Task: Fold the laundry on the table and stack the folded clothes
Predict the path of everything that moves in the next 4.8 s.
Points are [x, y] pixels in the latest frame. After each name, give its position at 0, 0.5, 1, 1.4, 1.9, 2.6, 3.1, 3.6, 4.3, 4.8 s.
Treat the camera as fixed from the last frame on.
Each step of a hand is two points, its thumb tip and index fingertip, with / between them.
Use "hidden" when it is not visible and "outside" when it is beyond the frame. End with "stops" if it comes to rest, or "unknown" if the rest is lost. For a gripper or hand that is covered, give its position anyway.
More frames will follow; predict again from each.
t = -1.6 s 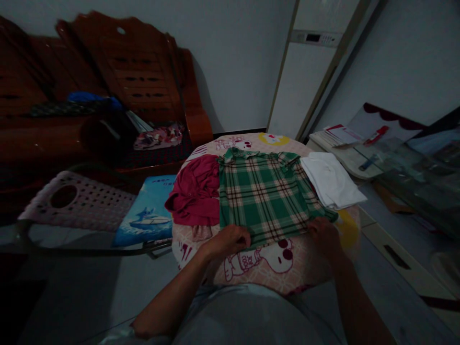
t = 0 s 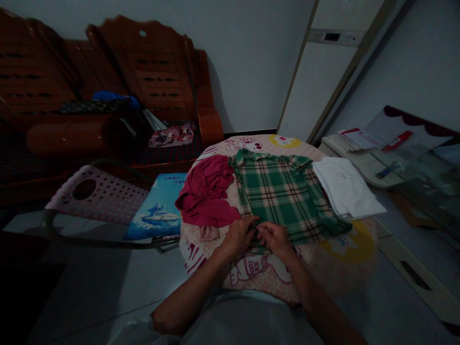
green plaid shirt: [279, 198] [282, 199] [278, 197] [277, 197] [278, 196] [277, 197] [289, 199] stops
left hand: [252, 233]/[260, 219] [245, 186]/[248, 184] unknown
right hand: [260, 228]/[257, 232] [253, 232]/[248, 223] [252, 228]/[247, 224] [257, 224]/[256, 230] [252, 225]/[249, 227] [267, 234]/[266, 232] [291, 238]/[287, 232] [300, 238]/[291, 230] [278, 234]/[276, 232] [269, 245]/[265, 243]

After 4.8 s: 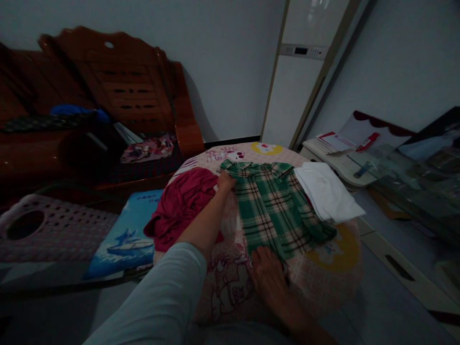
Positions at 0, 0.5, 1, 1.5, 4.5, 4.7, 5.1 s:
green plaid shirt: [273, 209] [274, 209] [262, 209] [247, 214] [254, 217] [252, 219] [252, 221]
right hand: [256, 264]/[251, 262] [258, 262]/[255, 265] [243, 264]/[241, 270] [211, 281]/[213, 279] [287, 183]/[285, 180] [271, 184]/[267, 177] [292, 193]/[289, 191]

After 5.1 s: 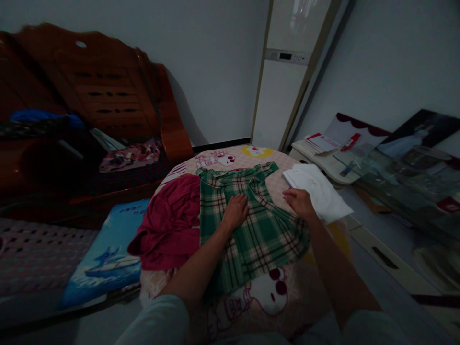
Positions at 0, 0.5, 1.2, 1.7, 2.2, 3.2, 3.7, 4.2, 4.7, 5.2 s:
left hand: [248, 206]/[247, 197] [246, 202]/[248, 193] [249, 191]/[254, 183] [248, 183]/[253, 176] [236, 181]/[240, 174] [238, 188]/[239, 179] [239, 190]/[240, 179] [240, 190]/[240, 179] [243, 192]/[242, 176] [240, 189]/[237, 175]
right hand: [285, 196]/[281, 194] [301, 220]/[297, 221] [266, 256]/[257, 251] [265, 257]/[257, 251] [266, 259]/[256, 254] [293, 239]/[296, 248] [276, 206]/[276, 213] unknown

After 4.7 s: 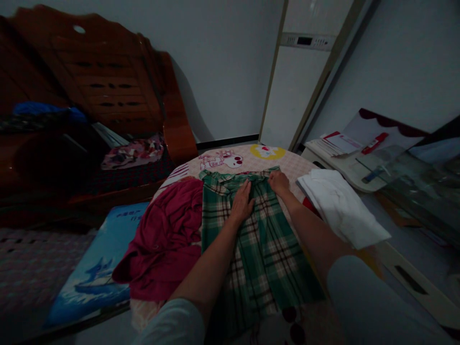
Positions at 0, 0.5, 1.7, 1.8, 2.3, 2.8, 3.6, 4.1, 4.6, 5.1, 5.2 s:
left hand: [251, 200]/[251, 182] [248, 196]/[245, 180] [241, 225]/[248, 218] [253, 233]/[260, 225] [257, 237]/[265, 231] [257, 237]/[264, 231] [261, 240]/[265, 228] [265, 243]/[269, 232] [237, 210]/[236, 199] [242, 204]/[238, 192] [243, 204]/[241, 191]
right hand: [271, 181]/[269, 180] [267, 208]/[264, 198] [286, 239]/[281, 229] [289, 230]/[283, 226] [271, 190]/[269, 190] [264, 186]/[266, 185] [268, 183]/[268, 181] [279, 233]/[275, 223] [243, 291]/[251, 289] [250, 289]/[254, 293] [250, 292]/[253, 292]

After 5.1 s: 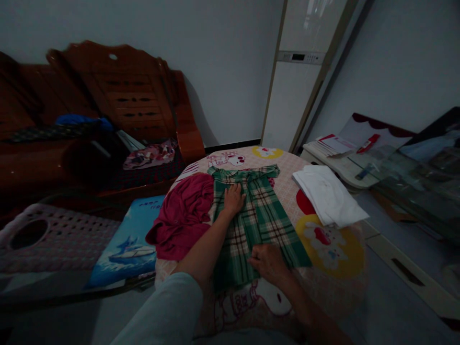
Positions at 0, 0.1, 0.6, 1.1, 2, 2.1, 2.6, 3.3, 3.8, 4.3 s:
green plaid shirt: [253, 223] [253, 223] [252, 223] [250, 221] [244, 201] [246, 198] [245, 195] [262, 224] [263, 234] [264, 238]
left hand: [243, 194]/[240, 185] [244, 194]/[243, 184] [230, 196]/[230, 188] [248, 287]/[254, 264] [221, 210]/[236, 202] [218, 197]/[229, 188] [229, 222]/[239, 215] [245, 266]/[262, 274] [240, 206]/[244, 198] [235, 185]/[235, 183]
right hand: [250, 259]/[253, 262] [250, 261]/[252, 262] [252, 267]/[252, 269] [295, 270]/[277, 253] [280, 199]/[274, 193] [277, 191]/[272, 183] [275, 216]/[266, 213] [305, 253]/[305, 260] [275, 206]/[269, 206] [270, 179]/[266, 178]

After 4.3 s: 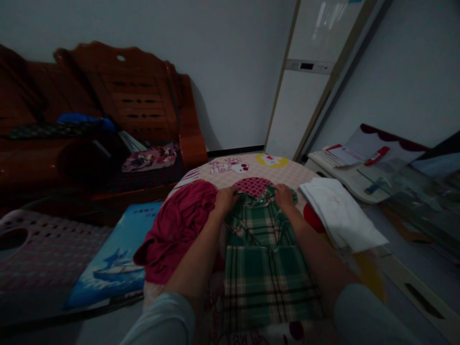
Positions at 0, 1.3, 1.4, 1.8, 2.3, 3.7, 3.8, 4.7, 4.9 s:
green plaid shirt: [267, 257] [268, 254] [268, 253] [267, 253] [267, 253] [261, 252] [261, 251] [261, 246] [261, 247]
left hand: [238, 196]/[238, 193] [233, 185]/[233, 187] [232, 184]/[233, 184] [234, 188]/[233, 187] [230, 181]/[228, 179] [224, 193]/[225, 191] [224, 198]/[225, 197] [221, 195]/[220, 199] [225, 193]/[224, 195]
right hand: [276, 191]/[272, 189] [277, 179]/[276, 178] [278, 177]/[276, 176] [277, 183]/[274, 181] [276, 180]/[274, 179] [260, 195]/[254, 194] [256, 199]/[251, 198] [256, 202]/[250, 203] [256, 201]/[250, 202]

